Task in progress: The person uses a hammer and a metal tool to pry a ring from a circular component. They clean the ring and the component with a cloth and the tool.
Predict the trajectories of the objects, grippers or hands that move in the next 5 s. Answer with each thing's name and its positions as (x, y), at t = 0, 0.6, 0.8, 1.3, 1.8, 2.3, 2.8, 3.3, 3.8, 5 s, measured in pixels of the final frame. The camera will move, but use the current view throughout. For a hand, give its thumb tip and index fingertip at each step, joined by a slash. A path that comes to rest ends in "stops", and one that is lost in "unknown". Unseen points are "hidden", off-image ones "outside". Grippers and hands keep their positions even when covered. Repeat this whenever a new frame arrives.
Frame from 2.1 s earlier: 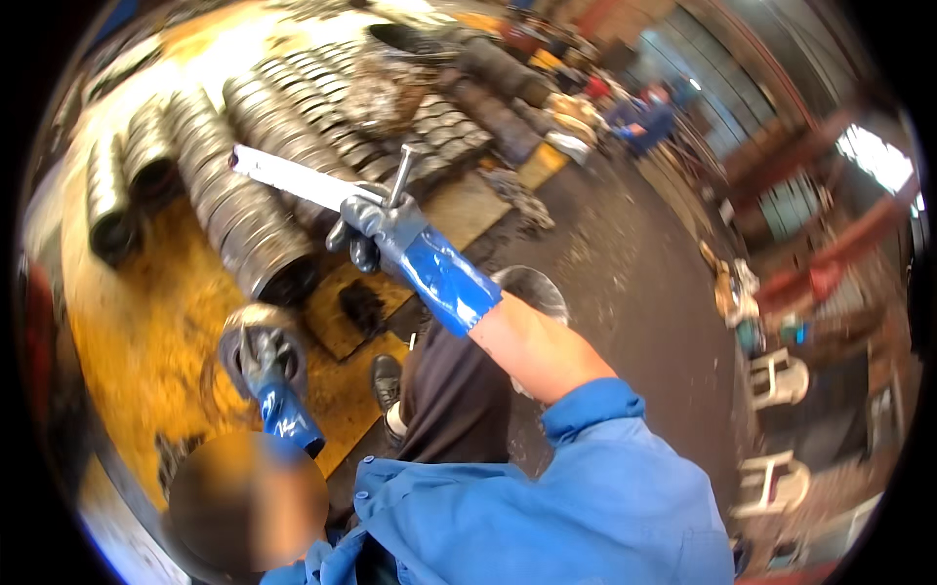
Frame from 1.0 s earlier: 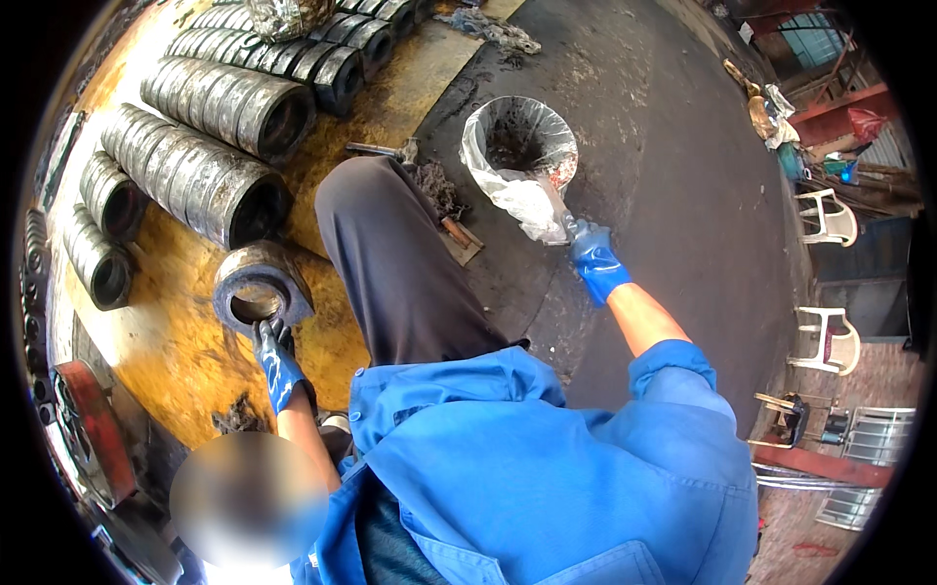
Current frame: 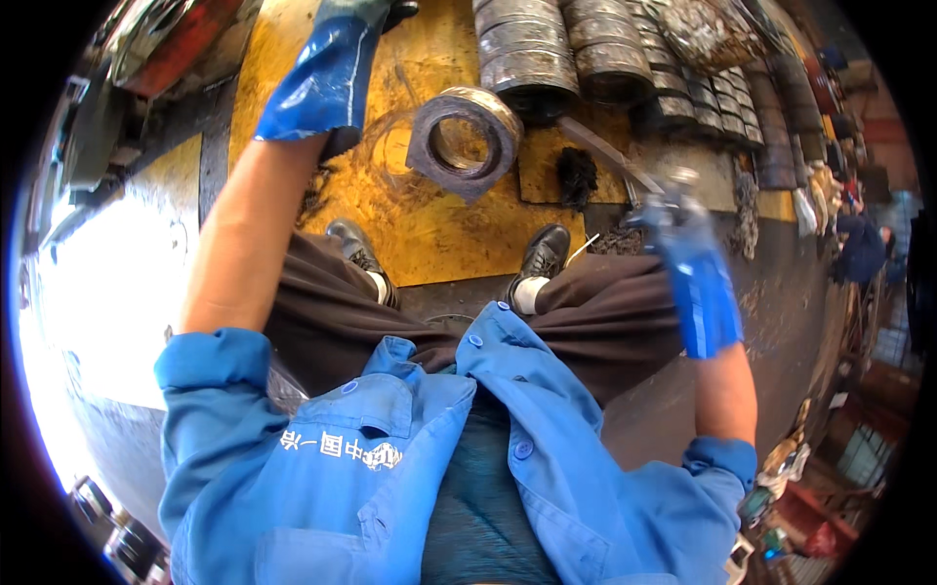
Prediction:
flat steel scraper blade: (612, 156) (506, 192) (510, 200) (528, 151) (506, 137) (545, 158) (527, 141) (556, 159) (552, 152) (503, 125)
long steel bolt: (681, 190) (529, 179) (544, 193) (595, 163) (554, 123) (575, 211) (592, 199) (580, 211) (582, 206) (552, 167)
left hand: outside (347, 14)/outside (342, 21)/outside (345, 29)/outside (350, 41)/outside (454, 115)/(453, 96) (475, 232)/(490, 208) (548, 153)/(552, 124) (545, 152)/(545, 152) (514, 125)/(513, 121)
right hand: (647, 205)/(644, 191) (521, 201)/(516, 196) (527, 210)/(524, 207) (549, 171)/(548, 177) (516, 143)/(514, 155) (589, 175)/(546, 154) (603, 165)/(562, 150) (584, 173)/(559, 161) (586, 168)/(556, 154) (551, 122)/(519, 119)

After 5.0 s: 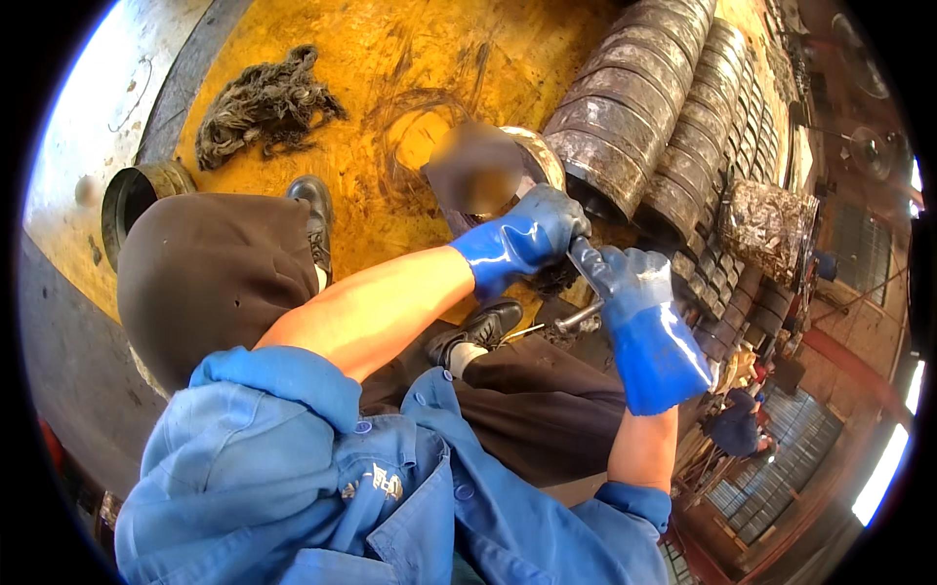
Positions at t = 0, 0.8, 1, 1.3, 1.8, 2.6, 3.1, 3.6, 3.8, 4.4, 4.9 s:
flat steel scraper blade: (564, 234) (557, 212) (583, 239) (589, 244) (551, 203) (500, 236) (499, 275) (496, 259) (495, 259) (510, 292) (529, 297)
long steel bolt: (578, 316) (562, 287) (600, 278) (623, 256) (574, 204) (557, 258) (522, 310) (524, 300) (520, 288) (525, 288) (564, 308)
left hand: (572, 238)/(575, 236) (559, 210)/(564, 212) (574, 218)/(587, 205) (571, 222)/(587, 200) (524, 180)/(533, 168) (470, 243)/(463, 215) (530, 288)/(524, 304) (523, 285)/(518, 296) (530, 277)/(527, 289) (521, 263)/(513, 275) (527, 260)/(523, 277)
right hand: (609, 275)/(584, 245) (590, 248)/(570, 220) (579, 273)/(576, 242) (565, 252)/(559, 248) (525, 209)/(522, 208) (522, 279)/(515, 262) (499, 309)/(504, 297) (499, 306)/(508, 290) (501, 303)/(511, 287) (498, 297)/(501, 282) (519, 304)/(511, 311)

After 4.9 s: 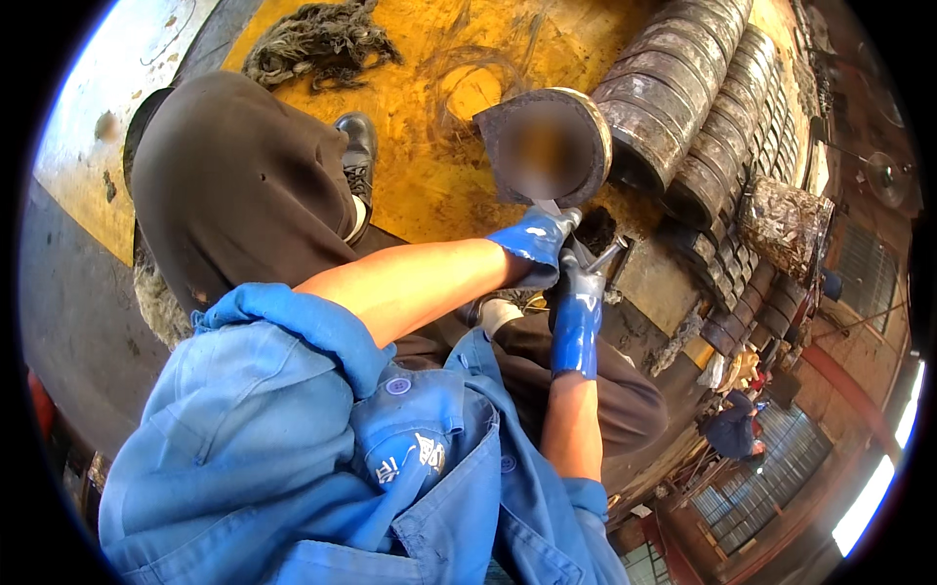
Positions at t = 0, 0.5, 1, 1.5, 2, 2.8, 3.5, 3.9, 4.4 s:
flat steel scraper blade: (571, 243) (558, 228) (609, 217) (589, 178) (545, 133) (517, 165) (510, 205) (505, 197) (506, 162)
long steel bolt: (606, 254) (586, 232) (643, 236) (613, 170) (590, 174) (544, 196) (544, 249) (530, 254) (546, 195)
left hand: (570, 208)/(564, 225) (550, 187)/(551, 207) (604, 175)/(611, 207) (575, 135)/(575, 154) (560, 130)/(555, 146) (529, 154)/(541, 177) (523, 197)/(515, 195) (523, 203)/(513, 189) (541, 152)/(530, 158)
right hand: (562, 247)/(554, 255) (543, 233)/(538, 221) (598, 216)/(599, 207) (570, 174)/(571, 169) (559, 171)/(558, 160) (532, 200)/(535, 197) (505, 246)/(500, 238) (497, 239)/(490, 231) (515, 195)/(505, 186)

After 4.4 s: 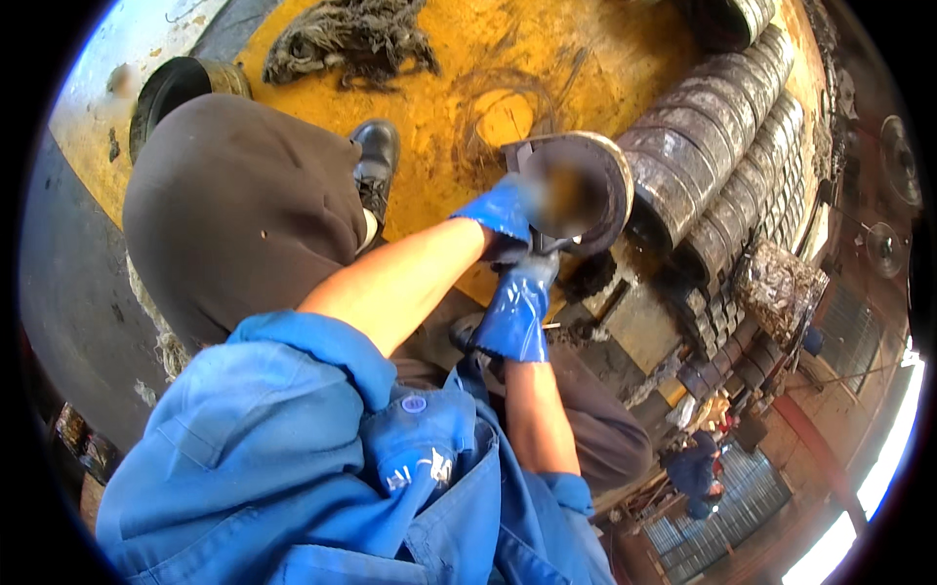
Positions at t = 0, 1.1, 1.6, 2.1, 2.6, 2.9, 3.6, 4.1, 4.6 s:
flat steel scraper blade: (529, 205) (544, 195) (600, 270) (597, 307) (577, 275) (644, 274) (683, 288) (690, 286) (705, 341)
long steel bolt: (561, 244) (564, 192) (628, 294) (617, 331) (592, 290) (679, 337) (690, 339) (696, 366) (688, 398)
left hand: (566, 204)/(553, 205) (540, 160)/(542, 174) (606, 219)/(594, 224) (606, 278)/(593, 265) (589, 231)/(588, 244) (574, 227)/(577, 242) (410, 321)/(405, 316) (386, 332)/(382, 333) (433, 299)/(437, 294)
right hand: (531, 240)/(522, 228) (537, 212)/(533, 201) (582, 276)/(588, 255) (589, 296)/(596, 284) (570, 291)/(573, 275) (646, 329)/(651, 307) (684, 337)/(683, 315) (688, 344)/(696, 325) (683, 392)/(695, 370)

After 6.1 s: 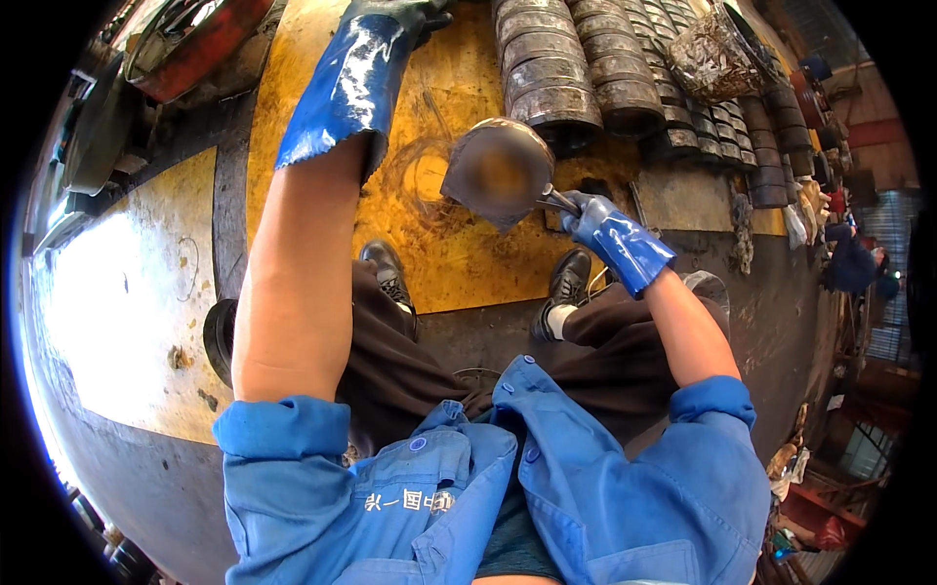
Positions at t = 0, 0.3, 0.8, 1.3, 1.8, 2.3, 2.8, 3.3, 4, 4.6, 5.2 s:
flat steel scraper blade: (548, 203) (588, 182) (652, 150) (707, 125) (712, 106) (696, 95) (687, 85) (699, 72) (690, 81) (701, 96) (701, 115)
long steel bolt: (561, 199) (607, 187) (679, 171) (739, 161) (739, 152) (724, 136) (717, 131) (730, 137) (721, 137) (728, 141) (730, 148)
left hand: (450, 0)/outside (449, 4)/(448, 0) (452, 23)/(447, 7) (476, 25)/(468, 5) (463, 29)/(455, 12) (465, 36)/(458, 15) (478, 40)/(472, 19) stops
right hand: (567, 215)/(557, 202) (539, 204)/(536, 200) (640, 115)/(634, 86) (715, 150)/(709, 143) (718, 138)/(713, 128) (705, 127)/(700, 119) (699, 122)/(693, 116) (710, 119)/(708, 105) (701, 123)/(696, 115) (713, 128)/(707, 118) (711, 144)/(706, 137)

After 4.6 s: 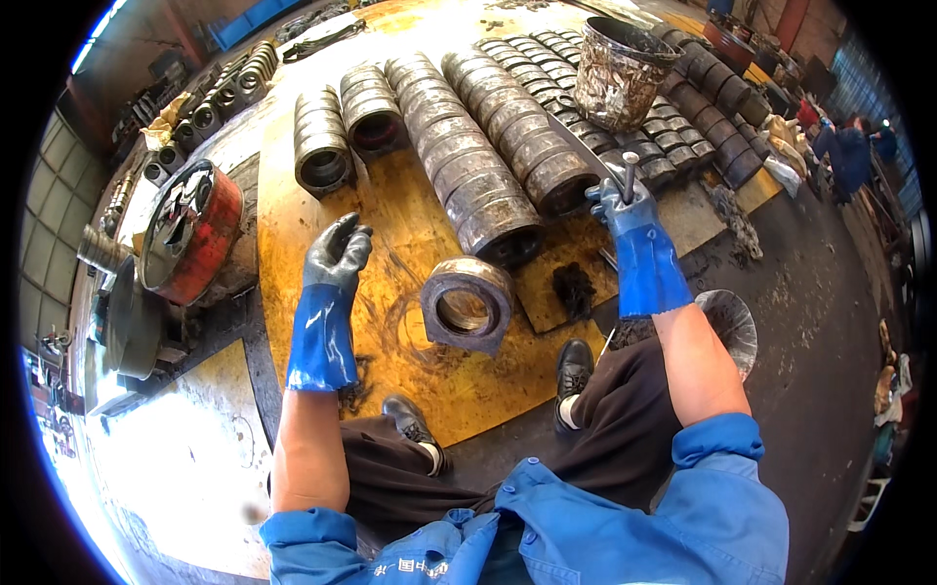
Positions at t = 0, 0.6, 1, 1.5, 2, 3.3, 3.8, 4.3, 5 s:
flat steel scraper blade: (581, 152) (598, 166) (568, 121) (501, 310) (470, 319) hidden hidden (635, 378) hidden
long steel bolt: (630, 175) (641, 178) (649, 202) (536, 299) (485, 290) hidden (464, 306) (461, 320) (457, 325)
left hand: (363, 237)/(356, 217) (364, 237)/(357, 217) (347, 237)/(347, 218) (347, 225)/(340, 208) (316, 228)/(311, 213) (441, 313)/(436, 283) (432, 308)/(433, 291) (446, 324)/(446, 316) (445, 324)/(445, 317)
right hand: (606, 176)/(601, 167) (619, 189)/(615, 182) (608, 179)/(598, 156) (531, 296)/(523, 302) (490, 308)/(491, 303) (446, 329)/(456, 315) (571, 207)/(573, 193) (632, 395)/(640, 395) (612, 308)/(610, 320)

